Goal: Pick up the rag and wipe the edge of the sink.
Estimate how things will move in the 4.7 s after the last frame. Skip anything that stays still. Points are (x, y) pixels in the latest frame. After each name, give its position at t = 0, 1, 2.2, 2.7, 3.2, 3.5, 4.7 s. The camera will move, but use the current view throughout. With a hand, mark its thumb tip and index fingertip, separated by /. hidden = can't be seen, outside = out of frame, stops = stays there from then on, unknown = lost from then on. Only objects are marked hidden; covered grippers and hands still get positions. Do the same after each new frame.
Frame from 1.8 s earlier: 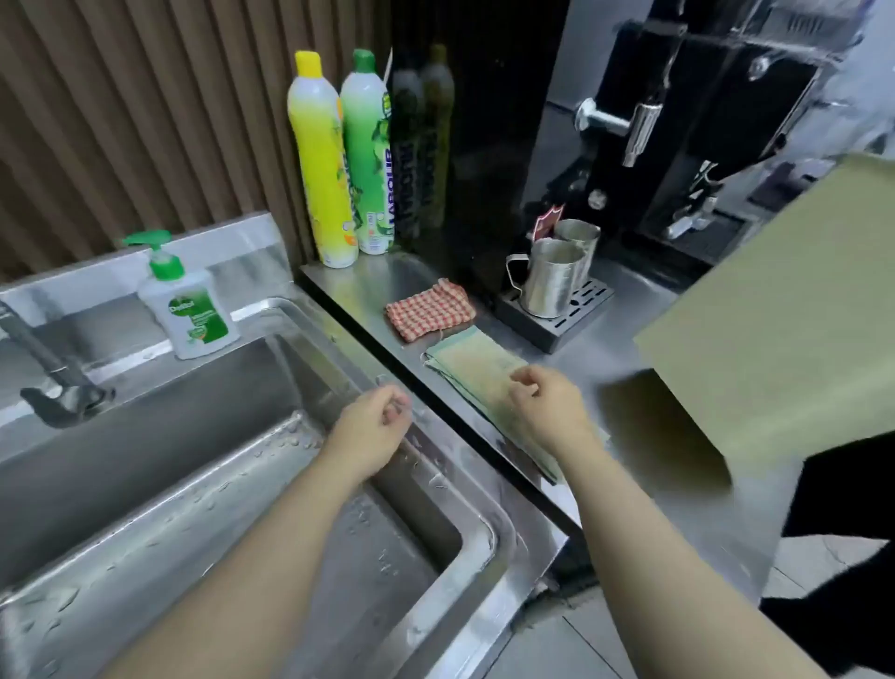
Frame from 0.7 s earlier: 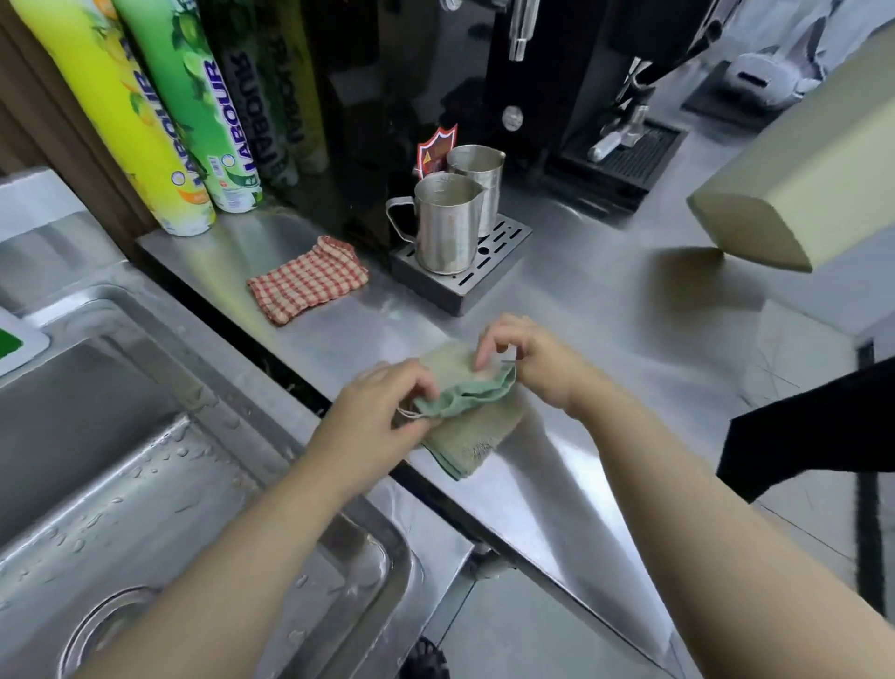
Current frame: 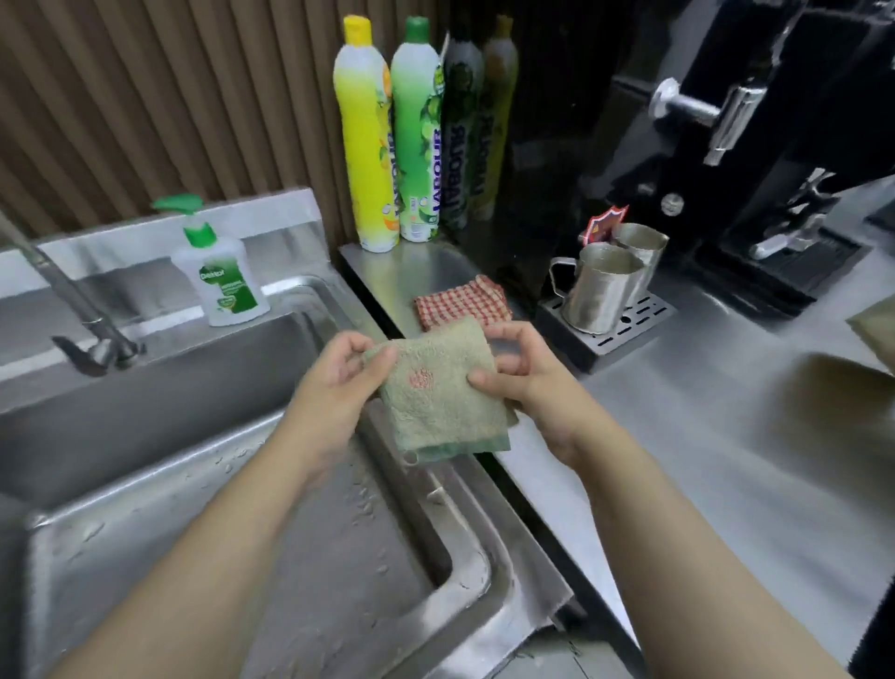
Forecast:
pale green rag: (441, 392) outside outside outside outside (23, 380) outside
left hand: (394, 350)/(388, 363) outside outside outside outside outside outside
right hand: (470, 376)/(480, 342) outside outside outside outside (13, 401)/(14, 388) outside

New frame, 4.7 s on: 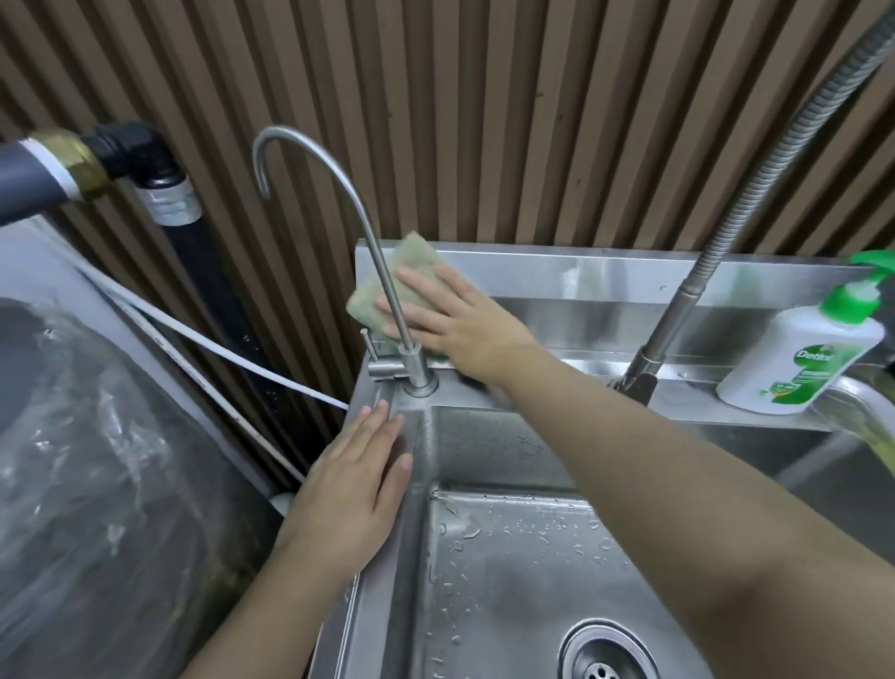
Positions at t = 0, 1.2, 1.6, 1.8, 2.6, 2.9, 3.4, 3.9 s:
pale green rag: (399, 287) (668, 342) (688, 339) (602, 307) (539, 374) (511, 373) (510, 370) (358, 508)
left hand: (406, 456)/(401, 404) (408, 461)/(401, 410) (409, 460)/(402, 412) (408, 459)/(400, 413) (410, 457)/(400, 412) (399, 458)/(401, 411) (401, 458)/(393, 408) outside/(327, 629)
right hand: (462, 332)/(400, 312) (613, 290)/(655, 332) (640, 285)/(666, 326) (571, 262)/(628, 279) (522, 389)/(542, 360) (469, 379)/(495, 354) (472, 403)/(482, 372) (340, 528)/(329, 475)

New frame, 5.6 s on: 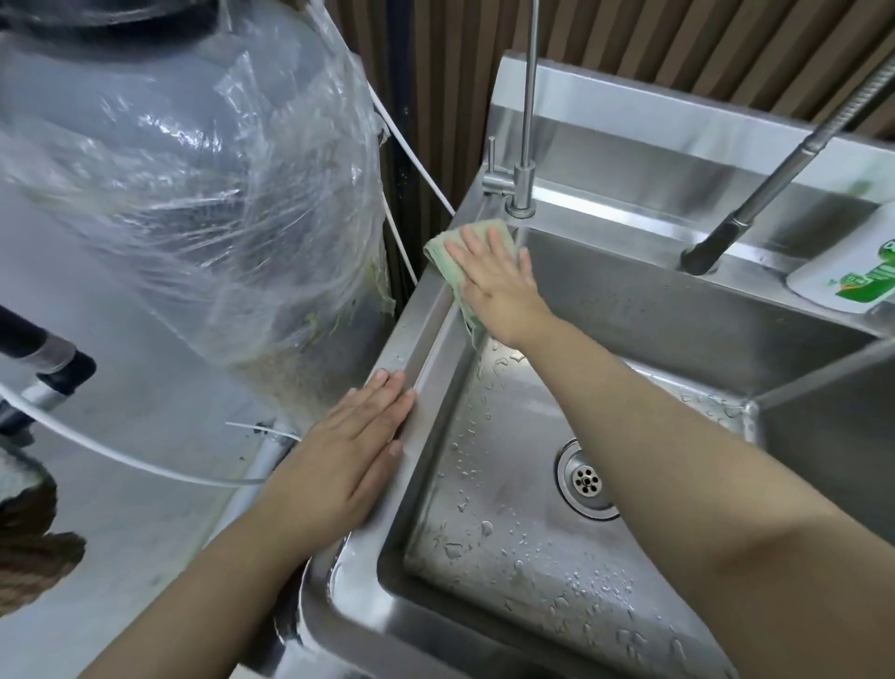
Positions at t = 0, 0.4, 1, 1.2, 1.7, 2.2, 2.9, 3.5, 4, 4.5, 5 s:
pale green rag: (468, 266) (423, 332) (419, 342) (366, 463) (358, 484) (325, 585) (356, 623) outside outside outside outside
left hand: (399, 438)/(411, 387) (345, 566)/(360, 489) (334, 579)/(351, 497) (290, 649)/(313, 553) (287, 659)/(309, 562) (259, 613)/(295, 522) outside/(330, 636) (310, 659)/(351, 578) (321, 657)/(355, 584) outside outside
right hand: (465, 276)/(449, 238) (426, 327)/(403, 301) (405, 363)/(390, 322) (364, 483)/(338, 431) (352, 499)/(327, 445) (332, 625)/(305, 583) (410, 651)/(393, 618) outside/(527, 671) outside outside outside

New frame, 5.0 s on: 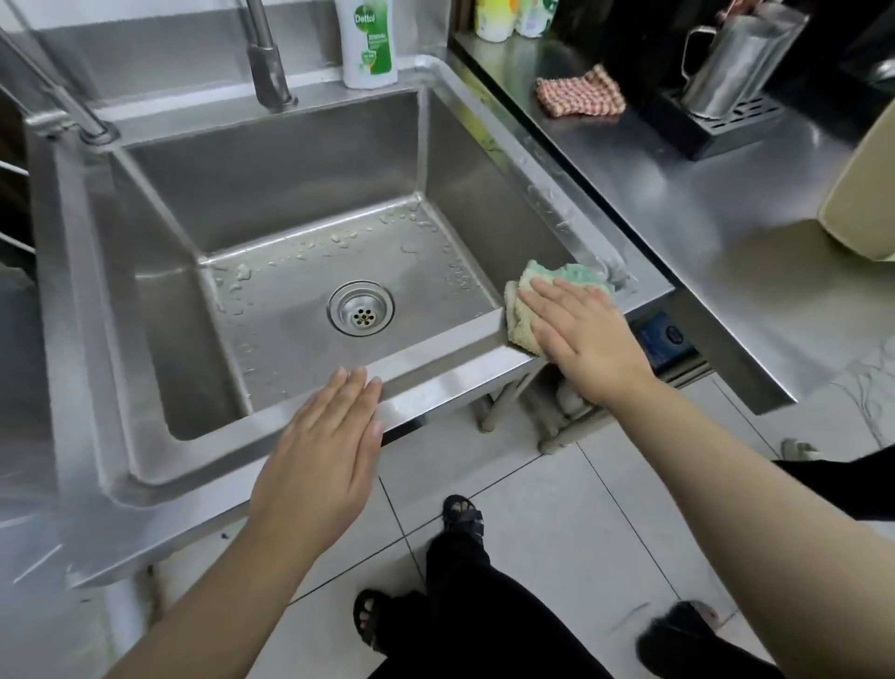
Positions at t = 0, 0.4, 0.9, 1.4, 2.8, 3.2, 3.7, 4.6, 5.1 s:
pale green rag: (548, 301) (499, 333) (637, 272) (597, 212) (477, 102) (472, 100) (455, 74) (410, 64) (312, 79)
Dettol hand soap pump bottle: (368, 38) (368, 38) (368, 38) (368, 38) (368, 38) (368, 38) (368, 38) (350, 32) (288, 113)
left hand: (374, 420)/(369, 385) (437, 377)/(428, 352) (588, 325)/(568, 306) (598, 308)/(584, 282) (556, 219)/(564, 190) (501, 161)/(511, 137) (487, 139)/(494, 123) (359, 27)/(323, 4) (300, 115)/(279, 68)
right hand: (537, 321)/(523, 291) (500, 357)/(487, 323) (638, 299)/(594, 268) (602, 239)/(559, 221) (463, 119)/(448, 99) (465, 106)/(446, 86) (448, 87)/(431, 67) (395, 82)/(387, 53) (309, 104)/(292, 65)

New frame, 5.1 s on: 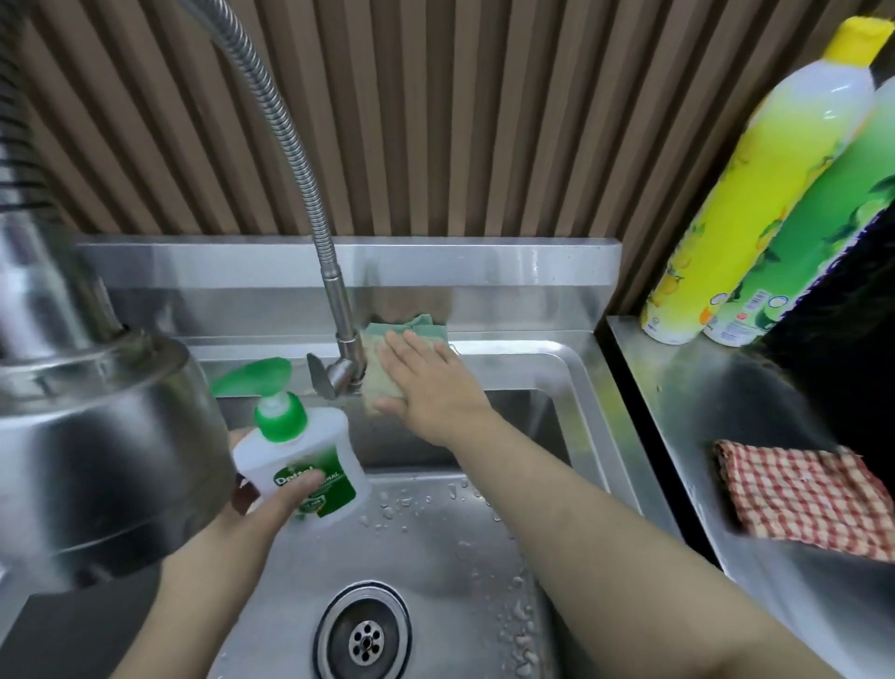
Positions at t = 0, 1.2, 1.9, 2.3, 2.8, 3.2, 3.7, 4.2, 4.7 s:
pale green rag: (399, 361) (435, 352) (600, 412) (567, 276) (364, 270) (387, 270) (378, 311) (440, 342) (566, 345)
Dettol hand soap pump bottle: (303, 469) (383, 469) (423, 467) (378, 464) (341, 457) (313, 465) (340, 469) (328, 477) (403, 462)
left hand: (316, 479)/(291, 444) (397, 482)/(372, 446) (435, 481)/(408, 439) (391, 478)/(365, 435) (358, 471)/(325, 428) (333, 479)/(296, 435) (355, 480)/(325, 438) (345, 483)/(312, 440) (421, 472)/(394, 433)
right hand: (379, 395)/(383, 339) (408, 392)/(407, 346) (597, 421)/(595, 403) (542, 306)/(573, 241) (377, 318)/(346, 263) (385, 326)/(357, 269) (386, 360)/(356, 334) (407, 376)/(412, 331) (560, 363)/(554, 329)

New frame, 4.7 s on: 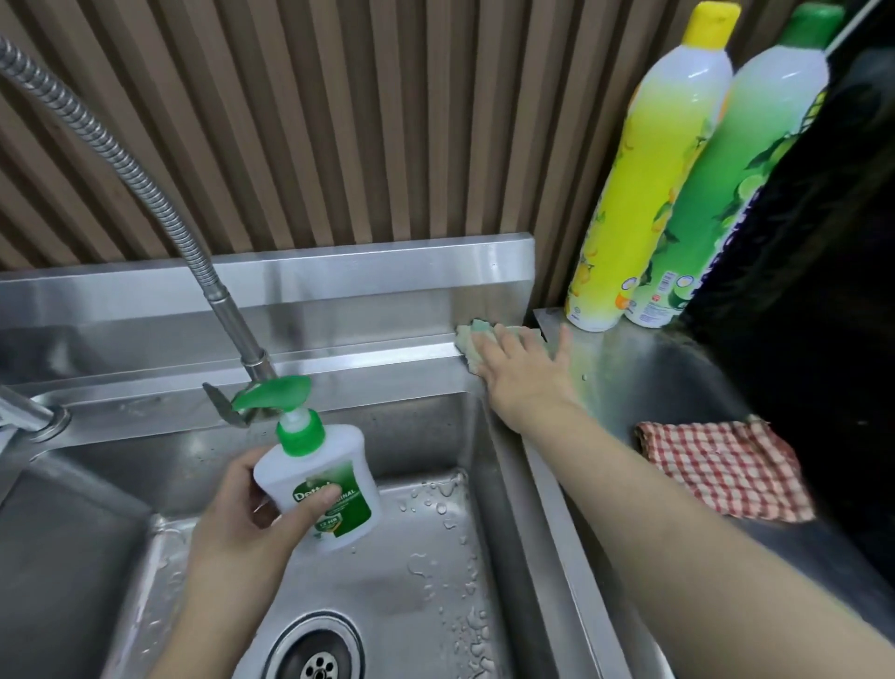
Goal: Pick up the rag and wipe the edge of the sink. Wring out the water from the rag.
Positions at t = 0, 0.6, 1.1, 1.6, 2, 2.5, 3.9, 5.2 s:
pale green rag: (492, 343) (322, 310) (491, 316) (320, 273) (500, 264) (524, 303) (528, 438) outside
Dettol hand soap pump bottle: (319, 486) (262, 512) (305, 501) (275, 503) (300, 503) (306, 492) (431, 339) (365, 392)
left hand: (336, 495)/(300, 457) (286, 532)/(246, 489) (325, 518)/(286, 476) (300, 518)/(258, 477) (311, 518)/(273, 475) (332, 502)/(284, 457) (442, 339)/(413, 306) outside
right hand: (487, 361)/(480, 327) (347, 359)/(298, 338) (514, 332)/(494, 330) (350, 319)/(301, 280) (463, 290)/(507, 253) (530, 320)/(550, 289) (527, 485)/(524, 470) outside

